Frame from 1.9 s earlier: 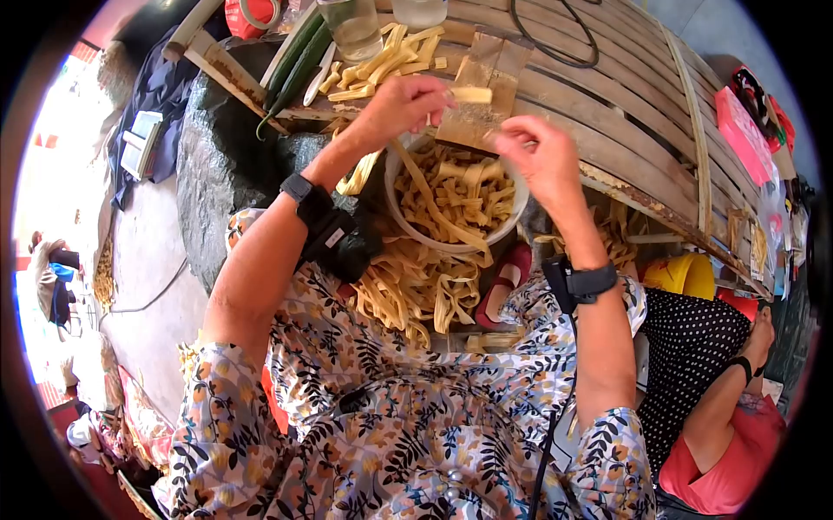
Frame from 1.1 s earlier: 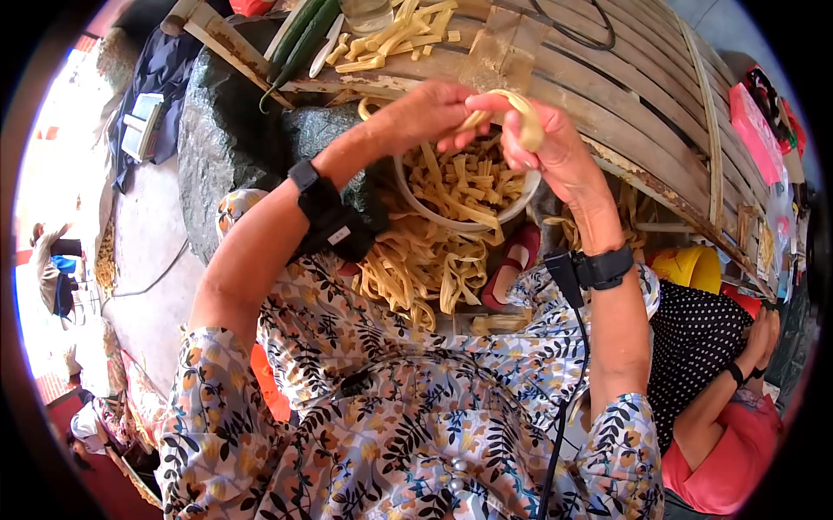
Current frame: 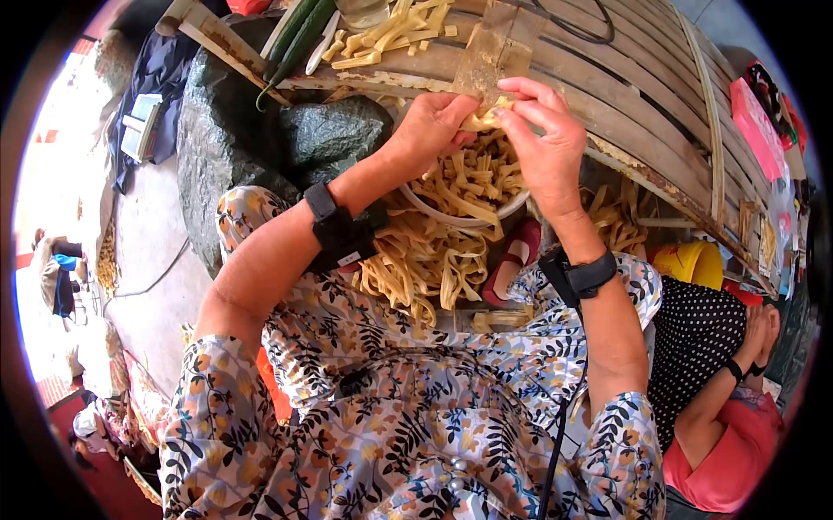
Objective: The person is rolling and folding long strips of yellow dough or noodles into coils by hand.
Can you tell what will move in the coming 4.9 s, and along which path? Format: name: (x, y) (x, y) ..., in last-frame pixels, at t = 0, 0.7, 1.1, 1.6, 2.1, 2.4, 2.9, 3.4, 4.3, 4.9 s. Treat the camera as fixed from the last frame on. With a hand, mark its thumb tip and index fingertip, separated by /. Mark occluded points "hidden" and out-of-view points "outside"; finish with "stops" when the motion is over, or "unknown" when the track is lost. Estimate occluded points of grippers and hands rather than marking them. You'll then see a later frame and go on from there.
long yellow tofu-skin strip: (484, 118) (494, 112) (505, 55) (496, 40) (486, 106) (455, 130) (508, 147) (543, 159) (499, 114) (502, 106)
left hand: (476, 93)/(484, 118) (474, 115)/(474, 138) (477, 50)/(476, 64) (477, 40)/(471, 48) (490, 114)/(489, 104) (473, 112)/(479, 134) (488, 152)/(495, 138) (512, 138)/(510, 156) (483, 101)/(489, 110) (481, 90)/(493, 109)
right hand: (509, 110)/(508, 108) (506, 105)/(500, 105) (539, 51)/(535, 59) (524, 45)/(524, 55) (513, 97)/(514, 92) (513, 109)/(505, 101) (507, 132)/(510, 144) (534, 189)/(501, 183) (491, 114)/(495, 109) (541, 90)/(534, 83)

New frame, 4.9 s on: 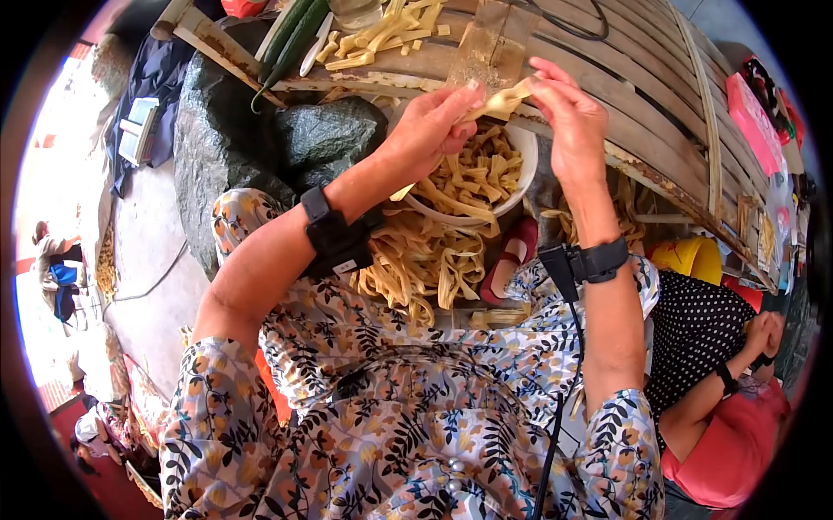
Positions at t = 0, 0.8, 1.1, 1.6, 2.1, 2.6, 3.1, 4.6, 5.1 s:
long yellow tofu-skin strip: (495, 104) (485, 104) (483, 34) (420, 136) (476, 106) (464, 117) (486, 148) (470, 118) (476, 110)
small yellow tofu-skin knot: hidden (528, 78) (555, 37) (545, 54) hidden hidden hidden hidden hidden
left hand: (473, 88)/(485, 107) (468, 112)/(470, 129) (465, 34)/(463, 45) (455, 35)/(448, 43) (467, 114)/(468, 109) (455, 116)/(458, 119) (492, 152)/(505, 170) (469, 112)/(478, 136) (466, 109)/(486, 126)
right hand: (533, 87)/(527, 80) (509, 90)/(505, 100) (538, 34)/(532, 47) (533, 48)/(530, 61) (551, 82)/(542, 89) (519, 132)/(516, 131) (474, 136)/(469, 125) (504, 101)/(491, 98) (510, 99)/(502, 95)

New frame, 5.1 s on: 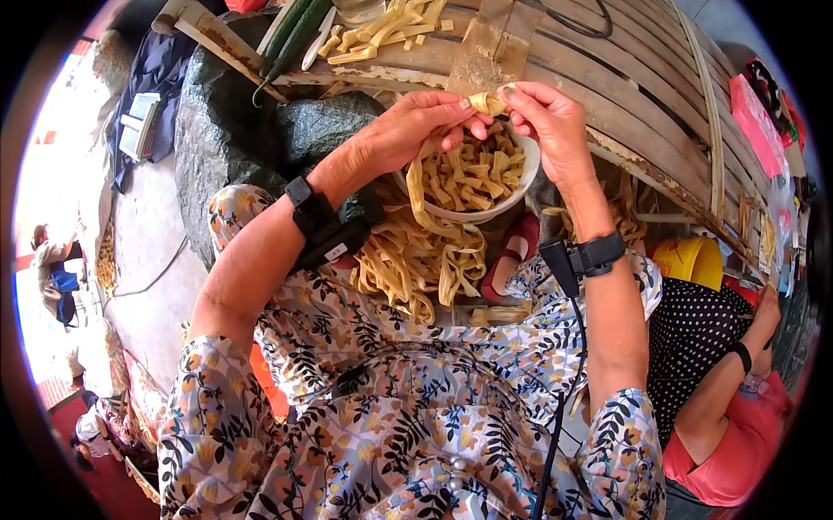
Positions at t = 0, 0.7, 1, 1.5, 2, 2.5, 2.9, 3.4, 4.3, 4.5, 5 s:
long yellow tofu-skin strip: (479, 104) (487, 104) (490, 105) (437, 145) (477, 104) (488, 82) (494, 61) (497, 18) (480, 75) (466, 114) (487, 108)
left hand: (469, 102)/(489, 120) (468, 98)/(473, 123) (469, 103)/(468, 129) (503, 96)/(507, 111) (494, 93)/(505, 102) (479, 90)/(485, 103) (478, 65)/(481, 78) (487, 19)/(483, 27) (477, 88)/(485, 79) (482, 99)/(493, 110) (467, 110)/(469, 106)
right hand: (514, 93)/(505, 89) (510, 92)/(502, 89) (523, 81)/(508, 89) (504, 76)/(493, 84) (528, 62)/(516, 66) (507, 83)/(506, 71) (530, 57)/(523, 52) (541, 21)/(536, 18) (507, 88)/(509, 74) (516, 81)/(515, 74) (534, 70)/(523, 70)

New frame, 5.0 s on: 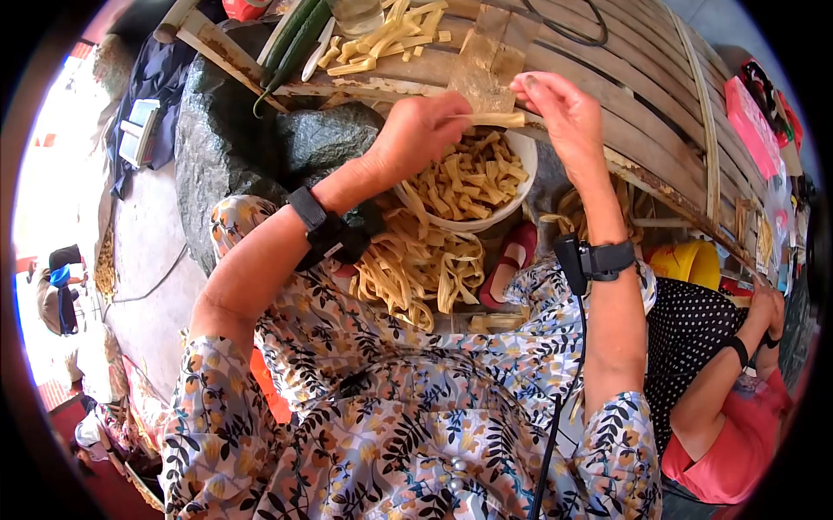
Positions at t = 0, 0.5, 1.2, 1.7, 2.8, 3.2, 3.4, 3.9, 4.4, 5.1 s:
long yellow tofu-skin strip: (484, 120) (470, 168) (498, 104) (498, 109) (497, 114) (492, 114) (483, 122) (479, 113) (485, 64) (413, 129)
small yellow tofu-skin knot: hidden hidden hidden hidden hidden hidden (523, 95) (525, 93) (550, 62) (531, 61)
left hand: (465, 123)/(466, 118) (455, 140)/(451, 148) (491, 108)/(511, 118) (475, 103)/(483, 110) (477, 124)/(484, 144) (475, 125)/(479, 143) (469, 125)/(474, 147) (466, 114)/(470, 135) (468, 69)/(466, 84) (464, 50)/(465, 56)
right hand: (529, 83)/(518, 82) (462, 174)/(463, 192) (513, 122)/(488, 102) (483, 113)/(490, 84) (530, 92)/(523, 92) (480, 118)/(476, 111) (504, 110)/(498, 108) (502, 101)/(494, 96) (529, 61)/(527, 60) (516, 60)/(519, 59)

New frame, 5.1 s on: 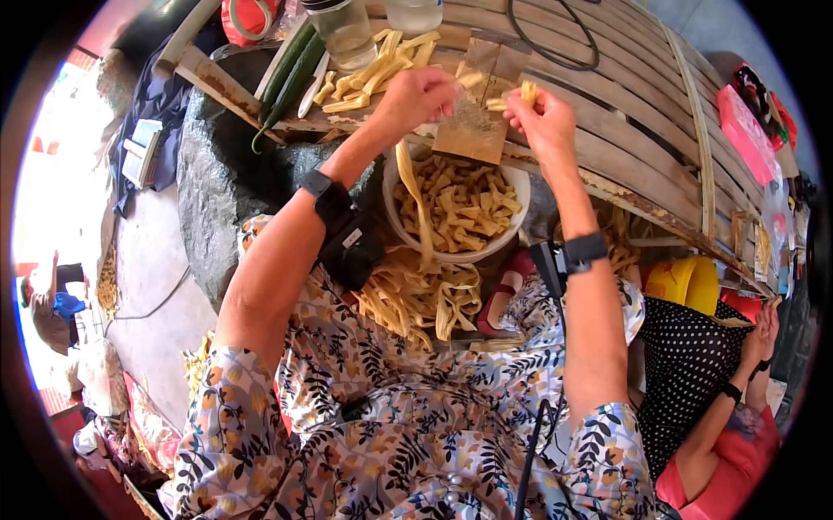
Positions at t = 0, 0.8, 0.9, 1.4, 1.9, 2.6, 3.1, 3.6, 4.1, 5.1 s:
long yellow tofu-skin strip: (409, 169) (445, 163) (451, 168) (487, 169) (476, 180) (479, 157) (472, 163) (489, 143) (477, 156) (471, 66)
left hand: (456, 90)/(457, 95) (448, 145)/(465, 169) (451, 155)/(466, 177) (457, 178)/(463, 169) (454, 156)/(455, 178) (465, 158)/(480, 167) (468, 159)/(462, 164) (470, 143)/(479, 164) (455, 158)/(451, 180) (455, 70)/(457, 79)
right hand: (506, 98)/(509, 96) (496, 149)/(490, 138) (498, 147)/(490, 136) (501, 129)/(492, 132) (476, 197)/(447, 197) (472, 167)/(479, 144) (468, 163)/(468, 174) (524, 121)/(519, 124) (505, 138)/(500, 137) (522, 68)/(521, 72)

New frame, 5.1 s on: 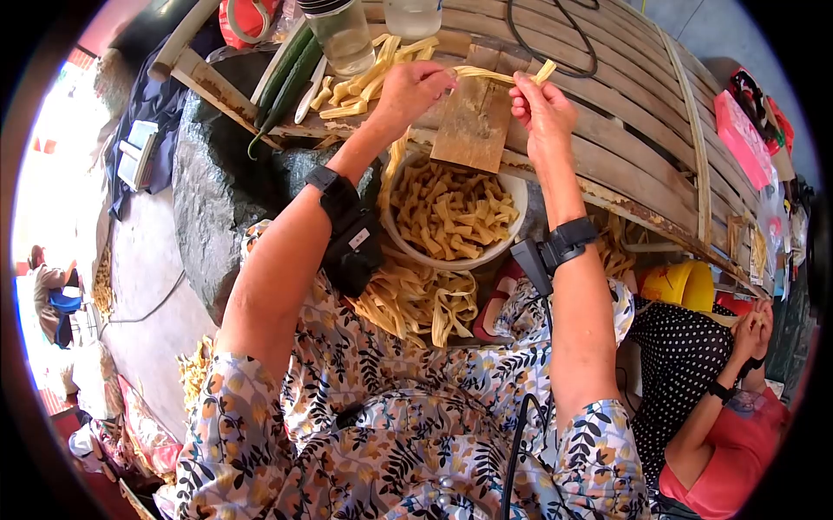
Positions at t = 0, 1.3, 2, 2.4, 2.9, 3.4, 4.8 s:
long yellow tofu-skin strip: (469, 73) (478, 208) (473, 164) (471, 169) (487, 162) (463, 174) (462, 125)
left hand: (452, 77)/(455, 86) (454, 193)/(448, 184) (463, 168)/(469, 171) (471, 181)/(459, 177) (464, 167)/(472, 183) (456, 173)/(459, 193) (438, 127)/(444, 124)
right hand: (520, 76)/(519, 79) (464, 198)/(463, 209) (467, 172)/(468, 151) (463, 181)/(468, 183) (518, 142)/(512, 139) (476, 166)/(469, 162) (512, 142)/(515, 137)

